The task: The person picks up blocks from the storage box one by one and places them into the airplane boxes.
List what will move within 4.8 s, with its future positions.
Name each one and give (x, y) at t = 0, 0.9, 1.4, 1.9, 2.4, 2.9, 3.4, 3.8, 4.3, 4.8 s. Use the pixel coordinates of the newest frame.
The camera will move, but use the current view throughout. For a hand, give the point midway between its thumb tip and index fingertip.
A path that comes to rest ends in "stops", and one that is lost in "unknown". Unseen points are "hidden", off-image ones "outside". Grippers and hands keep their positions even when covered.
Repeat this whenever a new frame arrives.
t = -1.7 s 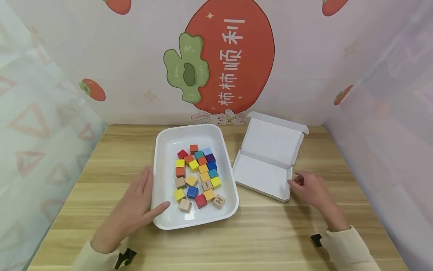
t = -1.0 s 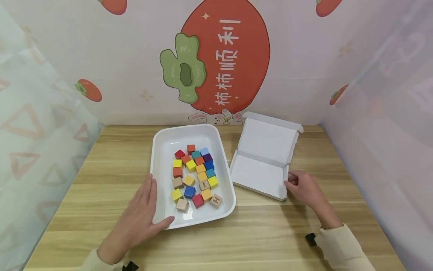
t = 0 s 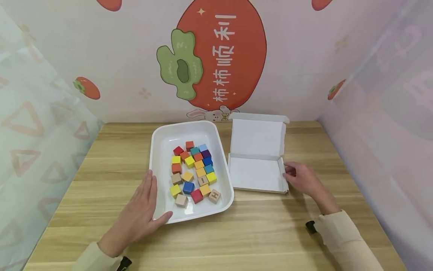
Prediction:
wooden letter H block: (214, 196) (214, 196) (214, 196) (214, 196) (209, 199) (211, 194) (226, 170) (234, 159) stops
right hand: (284, 170) (280, 165) (238, 175) (210, 196) (209, 202) (209, 201) (227, 175) (237, 162) stops

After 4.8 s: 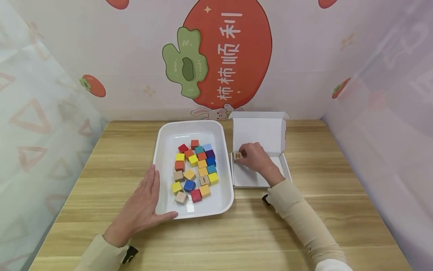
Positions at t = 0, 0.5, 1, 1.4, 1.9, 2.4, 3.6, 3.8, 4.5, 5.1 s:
yellow block: (214, 178) (214, 178) (214, 178) (214, 178) (214, 178) (213, 179) (235, 156) (240, 158) (238, 162) (237, 162)
right hand: (239, 158) (237, 159) (235, 157) (225, 160) (214, 179) (214, 180) (236, 161) (242, 163) (239, 166) (240, 165)

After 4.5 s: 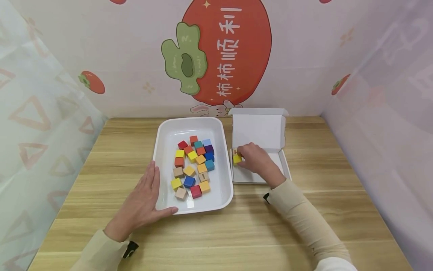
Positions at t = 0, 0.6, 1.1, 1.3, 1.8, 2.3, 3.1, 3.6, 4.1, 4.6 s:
light orange block: (205, 187) (205, 187) (205, 187) (205, 187) (205, 187) (204, 187) (215, 174) (237, 161) (239, 166) (238, 167)
right hand: (239, 162) (239, 162) (231, 159) (223, 164) (208, 187) (205, 190) (217, 179) (240, 167) (241, 169) (240, 171)

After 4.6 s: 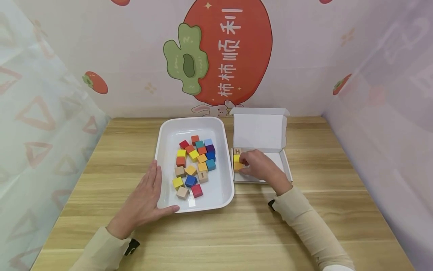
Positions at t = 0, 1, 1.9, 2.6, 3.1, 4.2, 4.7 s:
wooden letter I block: (203, 177) (203, 177) (203, 177) (202, 176) (203, 177) (239, 167) (241, 171)
right hand: (240, 170) (224, 166) (206, 179) (200, 180) (202, 180) (239, 171) (241, 175)

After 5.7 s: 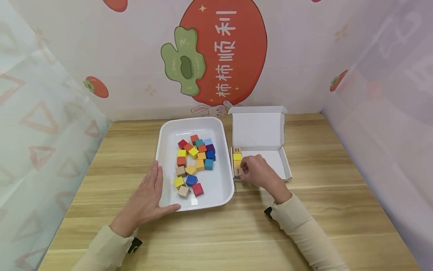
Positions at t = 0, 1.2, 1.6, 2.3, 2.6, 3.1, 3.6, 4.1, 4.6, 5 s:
red block: (198, 190) (198, 190) (198, 190) (197, 189) (199, 188) (200, 187) (208, 178) (241, 154) (246, 150) (244, 150)
right hand: (241, 174) (217, 177) (203, 188) (198, 192) (201, 190) (200, 193) (208, 183) (242, 158) (247, 153) (246, 152)

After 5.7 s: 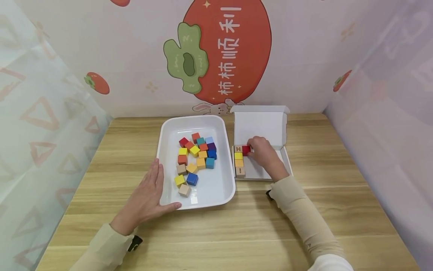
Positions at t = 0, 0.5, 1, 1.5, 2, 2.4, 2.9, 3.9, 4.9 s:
teal block: (210, 163) (210, 163) (210, 163) (210, 163) (210, 164) (215, 158) (237, 151) (247, 157) hidden
right hand: (248, 152) (238, 150) (217, 160) (211, 165) (210, 165) (215, 162) (239, 156) (249, 159) (227, 154)

